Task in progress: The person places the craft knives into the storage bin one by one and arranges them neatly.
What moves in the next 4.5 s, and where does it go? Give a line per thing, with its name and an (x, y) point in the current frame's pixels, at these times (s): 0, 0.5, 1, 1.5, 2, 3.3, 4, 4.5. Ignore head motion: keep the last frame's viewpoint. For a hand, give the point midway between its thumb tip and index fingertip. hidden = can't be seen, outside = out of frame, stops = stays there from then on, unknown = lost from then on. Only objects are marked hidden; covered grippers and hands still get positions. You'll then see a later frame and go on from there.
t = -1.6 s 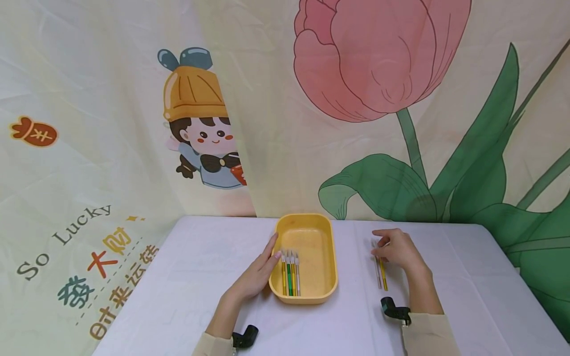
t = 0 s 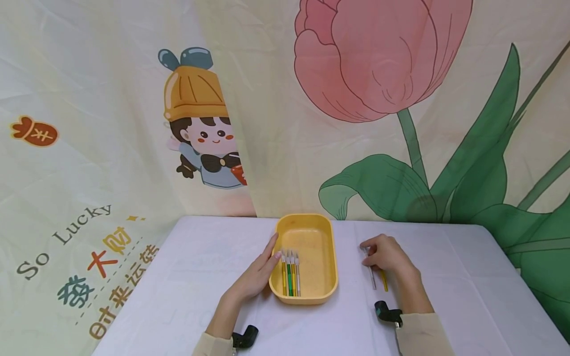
silver craft knife: (371, 267) (370, 267) (369, 265) (364, 261) (358, 254) (339, 247) (329, 248) (324, 249)
right hand: (345, 254) (344, 253) (344, 250) (341, 243) (337, 236) (319, 231) (309, 232) (305, 232)

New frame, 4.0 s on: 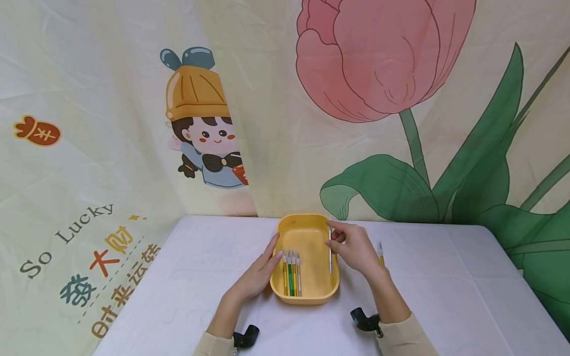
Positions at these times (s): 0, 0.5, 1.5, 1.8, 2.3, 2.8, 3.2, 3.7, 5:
silver craft knife: (330, 248) (325, 249) (315, 251) (314, 253) (310, 255) (307, 260) (304, 265) (302, 270) (303, 273)
right hand: (310, 232) (306, 232) (295, 238) (293, 239) (291, 241) (287, 244) (285, 247) (282, 251) (282, 261)

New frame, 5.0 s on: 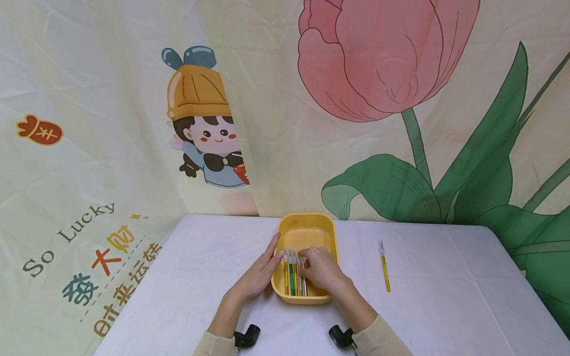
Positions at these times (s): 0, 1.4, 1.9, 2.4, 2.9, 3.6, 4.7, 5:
right hand: (283, 261) (282, 264) (285, 256) (287, 249) (293, 242) (304, 233) (323, 227) (326, 227)

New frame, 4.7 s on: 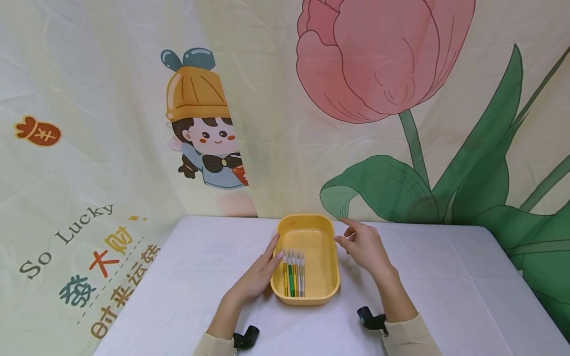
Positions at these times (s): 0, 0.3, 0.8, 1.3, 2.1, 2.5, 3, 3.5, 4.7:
right hand: (322, 227) (325, 228) (334, 226) (339, 226) (348, 227) (351, 230) (355, 234) (358, 239) (359, 245)

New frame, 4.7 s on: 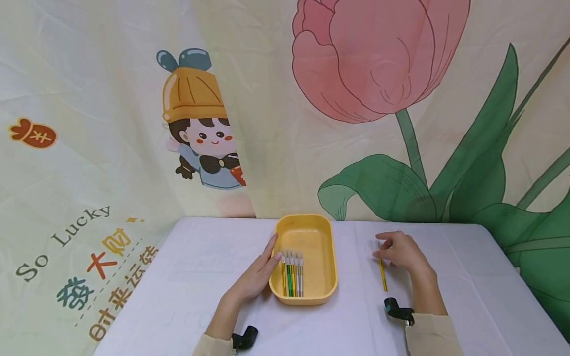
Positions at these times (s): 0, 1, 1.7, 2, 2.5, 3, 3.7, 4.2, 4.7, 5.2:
gold craft knife: (382, 267) (381, 267) (379, 268) (380, 267) (381, 267) (376, 264) (366, 256) (362, 253) (353, 250) (344, 249)
right hand: (358, 245) (356, 252) (354, 253) (354, 253) (355, 253) (353, 246) (345, 236) (341, 233) (331, 230) (323, 230)

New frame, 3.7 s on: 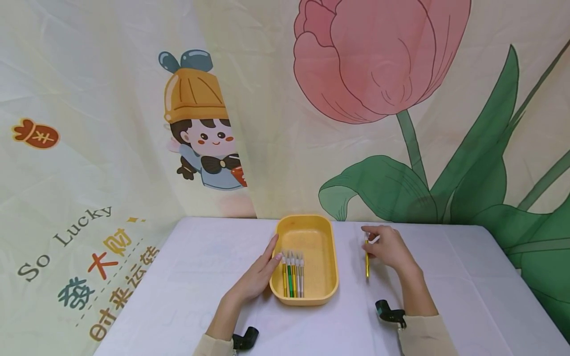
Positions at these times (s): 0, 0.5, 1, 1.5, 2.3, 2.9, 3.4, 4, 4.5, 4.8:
gold craft knife: (367, 257) (363, 254) (354, 251) (345, 249) (331, 251) (324, 253) (320, 256) (316, 261) (312, 266) (310, 269)
right hand: (345, 236) (341, 233) (332, 231) (324, 231) (310, 235) (303, 238) (299, 241) (295, 246) (291, 249) (288, 252)

